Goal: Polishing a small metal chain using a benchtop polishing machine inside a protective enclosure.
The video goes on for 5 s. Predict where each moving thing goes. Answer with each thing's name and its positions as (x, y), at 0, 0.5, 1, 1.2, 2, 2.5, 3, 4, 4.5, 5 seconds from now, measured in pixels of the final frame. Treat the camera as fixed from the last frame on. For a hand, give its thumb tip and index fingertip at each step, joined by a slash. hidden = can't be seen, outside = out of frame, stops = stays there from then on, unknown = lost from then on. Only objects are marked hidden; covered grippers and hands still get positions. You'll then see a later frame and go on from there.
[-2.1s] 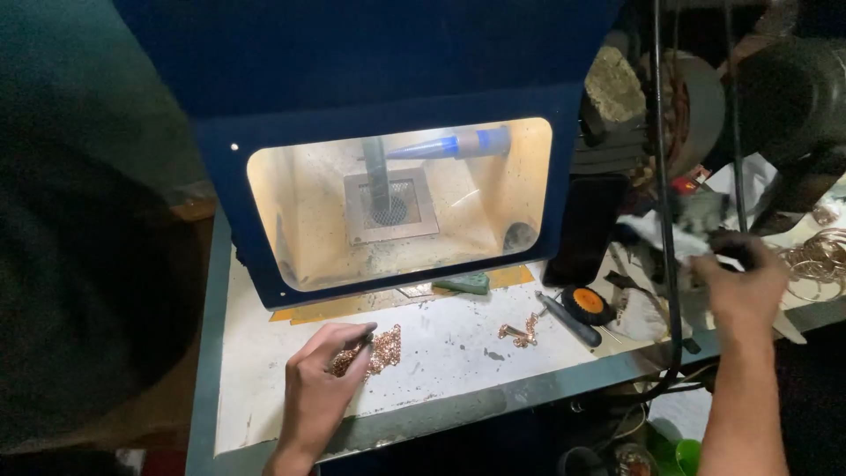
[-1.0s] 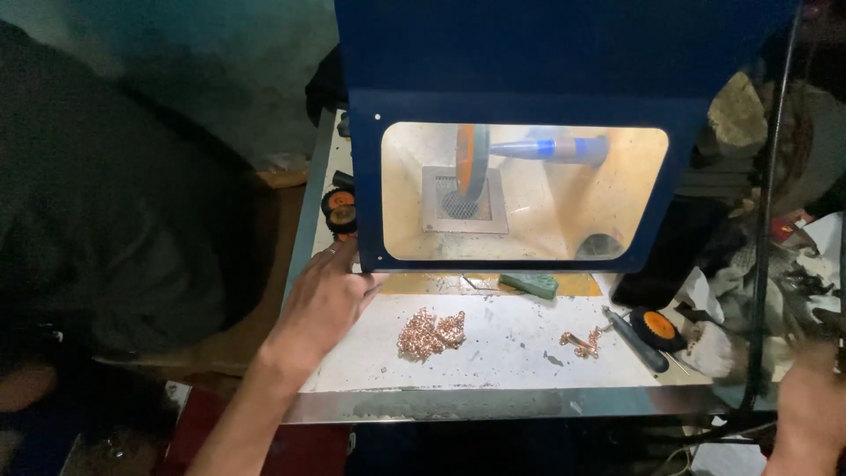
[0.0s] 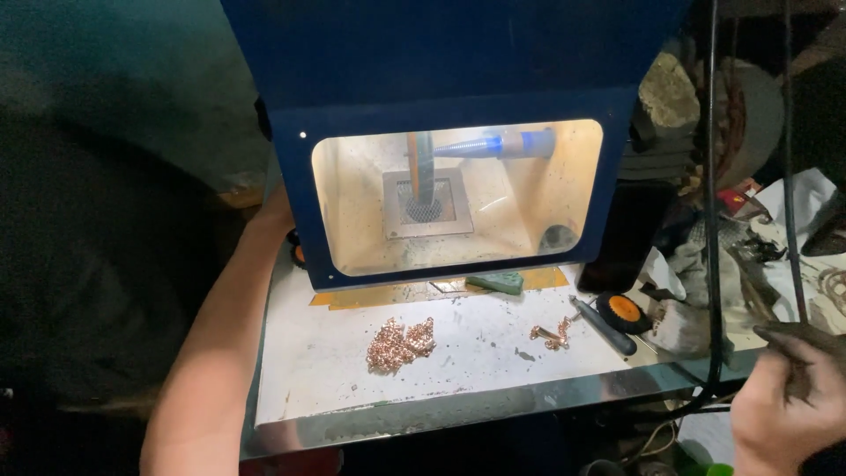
small copper-colored chain: hidden hidden hidden hidden hidden hidden hidden (425, 306) (440, 296) (440, 303)
dark gray finger guard: (271, 204) (255, 207) (341, 385) (384, 381) (426, 347) (444, 332) (484, 293) (437, 272) (452, 264) (438, 244)
left hand: (318, 182)/(320, 179) (257, 194)/(237, 172) (314, 374)/(330, 351) (359, 368)/(383, 357) (417, 345)/(424, 331) (440, 328)/(446, 319) (419, 334)/(426, 322) (420, 304)/(424, 291) (422, 291)/(422, 266) (416, 245)/(419, 218)
right hand: (778, 347)/(765, 333) (732, 383)/(717, 363) (443, 435)/(435, 403) (418, 437)/(414, 393) (443, 392)/(416, 351) (434, 373)/(421, 347) (480, 291)/(487, 286) (433, 325)/(430, 298) (453, 316)/(452, 296) (402, 253)/(414, 259)

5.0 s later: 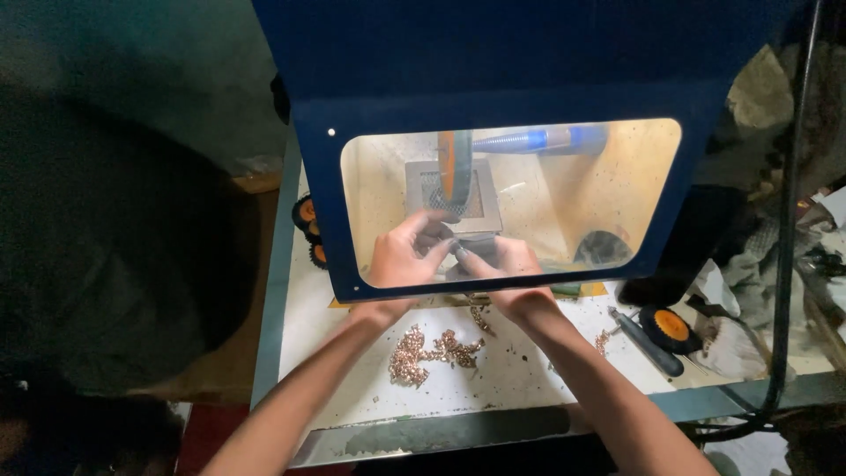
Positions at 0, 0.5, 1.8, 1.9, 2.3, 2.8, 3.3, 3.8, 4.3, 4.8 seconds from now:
small copper-colored chain: (476, 309) (456, 238) hidden hidden (454, 272) (457, 267) (459, 262) (461, 256) (455, 252) (437, 234)
dark gray finger guard: (476, 246) (472, 219) (450, 232) (452, 235) (453, 252) (444, 274) (455, 246) (468, 219) (469, 221) (462, 240)
left hand: (451, 245)/(455, 216) (442, 214)/(435, 194) (424, 228)/(445, 219) (425, 231)/(450, 221) (446, 237)/(438, 251) (446, 286)/(437, 289) (445, 252)/(447, 243) (452, 250)/(450, 236) (456, 254)/(451, 238) (439, 238)/(440, 216)
right hand: (436, 254)/(447, 260) (448, 220)/(448, 225) (441, 280)/(429, 233) (445, 283)/(432, 237) (447, 307)/(427, 272) (473, 302)/(449, 295) (455, 290)/(430, 264) (457, 249)/(444, 220) (454, 257)/(449, 216) (442, 243)/(440, 251)

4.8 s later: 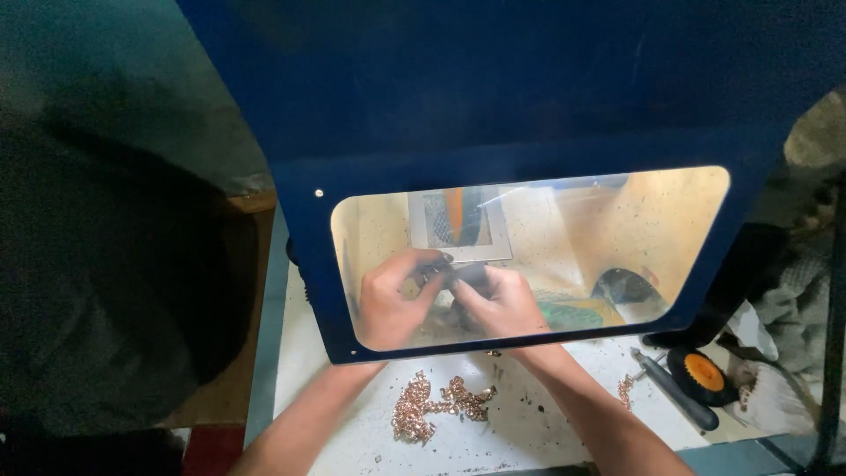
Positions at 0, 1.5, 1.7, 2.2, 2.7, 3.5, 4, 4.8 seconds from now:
small copper-colored chain: (440, 270) (455, 259) (451, 258) (463, 263) (456, 261) (460, 268) (462, 274) (456, 262)
dark gray finger guard: (468, 275) (483, 251) (479, 255) (480, 267) (482, 253) (479, 270) (480, 266) (481, 253)
left hand: (443, 275)/(444, 252) (456, 259)/(447, 248) (449, 261)/(441, 247) (456, 280)/(443, 262) (456, 263)/(446, 253) (459, 280)/(440, 273) (460, 280)/(442, 279) (456, 267)/(442, 257)
right hand: (446, 279)/(445, 286) (457, 250)/(456, 269) (455, 251)/(458, 277) (456, 269)/(449, 291) (454, 248)/(458, 280) (453, 273)/(452, 296) (462, 267)/(457, 286) (457, 254)/(466, 279)

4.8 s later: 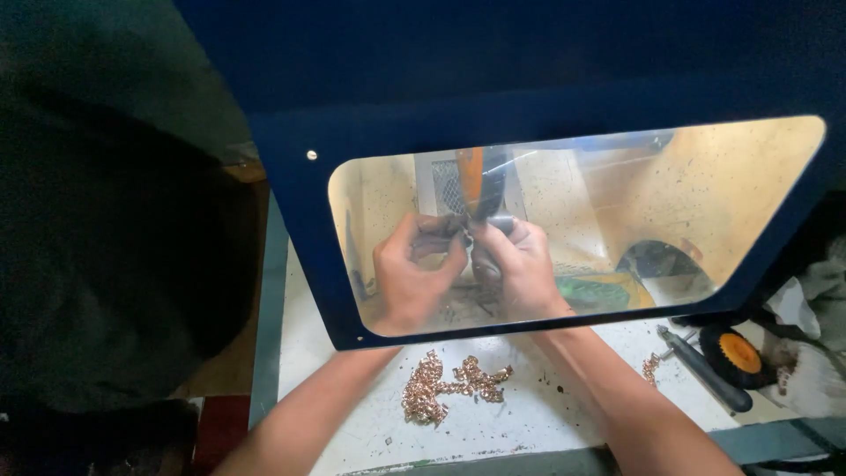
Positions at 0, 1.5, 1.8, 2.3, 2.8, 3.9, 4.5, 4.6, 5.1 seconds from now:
small copper-colored chain: (468, 235) (469, 230) (473, 236) (462, 223) (479, 243) (469, 257) (467, 228) stops
left hand: (469, 241)/(453, 230) (470, 246)/(453, 229) (469, 242)/(456, 231) (462, 241)/(446, 231) (471, 258)/(468, 240) (468, 245)/(463, 234) (469, 234)/(452, 209) stops
right hand: (470, 226)/(479, 254) (477, 223)/(478, 247) (476, 219)/(480, 253) (460, 225)/(468, 263) (474, 250)/(465, 265) (467, 245)/(458, 248) (474, 227)/(469, 249) (478, 221)/(479, 245) (476, 223)/(474, 237)

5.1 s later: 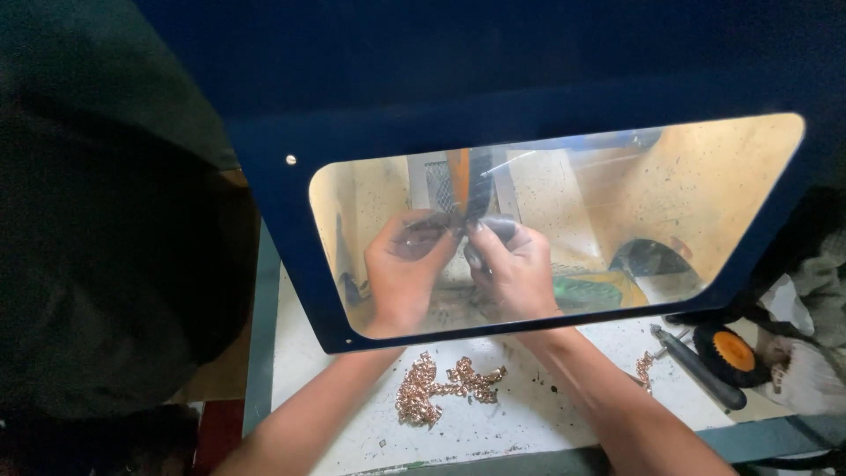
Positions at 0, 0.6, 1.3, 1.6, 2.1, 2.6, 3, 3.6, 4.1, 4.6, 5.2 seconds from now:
small copper-colored chain: (463, 230) (464, 229) (461, 231) (471, 237) (464, 231) (462, 229) (470, 239) (456, 231) (461, 252) (466, 234) (462, 232)
dark gray finger guard: (494, 227) (496, 229) (492, 231) (496, 243) (495, 230) (493, 229) (496, 242) (489, 231) (482, 249) (493, 235) (490, 234)
left hand: (461, 231)/(441, 209) (462, 234)/(442, 218) (463, 239)/(442, 228) (471, 255)/(449, 252) (461, 239)/(447, 225) (462, 240)/(446, 225) (467, 253)/(439, 220) (458, 239)/(442, 214) (457, 247)/(459, 244) (461, 239)/(466, 231) (462, 241)/(464, 227)
right hand: (468, 224)/(467, 238) (468, 228)/(466, 242) (461, 227)/(462, 250) (466, 238)/(467, 268) (464, 224)/(463, 247) (464, 223)/(467, 251) (459, 240)/(459, 265) (461, 224)/(456, 252) (464, 254)/(471, 273) (472, 233)/(490, 269) (472, 225)/(487, 267)

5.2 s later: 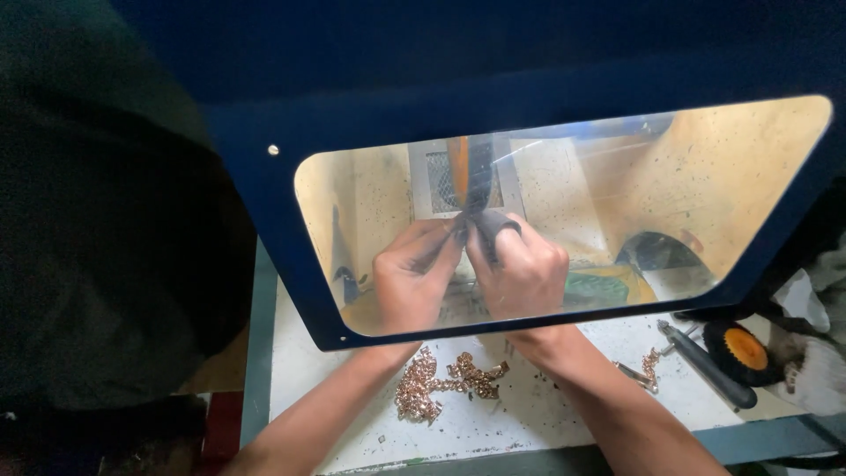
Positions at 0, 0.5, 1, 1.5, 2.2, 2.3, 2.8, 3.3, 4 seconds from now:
small copper-colored chain: (464, 225) (467, 228) (471, 243) (465, 228) (471, 246) (461, 237) (464, 230) stops
dark gray finger guard: (493, 226) (497, 229) (498, 251) (492, 229) (485, 235) (501, 227) (538, 214) (536, 191) (550, 201)
left hand: (463, 233)/(466, 219) (466, 234)/(468, 221) (471, 251)/(470, 236) (457, 233)/(459, 219) (455, 234)/(443, 217) (457, 236)/(445, 217) (454, 238)/(434, 205) (461, 216)/(442, 198) (459, 218)/(437, 203)
right hand: (474, 218)/(489, 260) (472, 218)/(489, 260) (472, 242)/(488, 272) (468, 223)/(488, 263) (463, 240)/(471, 243) (465, 251)/(481, 211) (454, 233)/(491, 203) (452, 206)/(486, 201) (459, 213)/(501, 200)

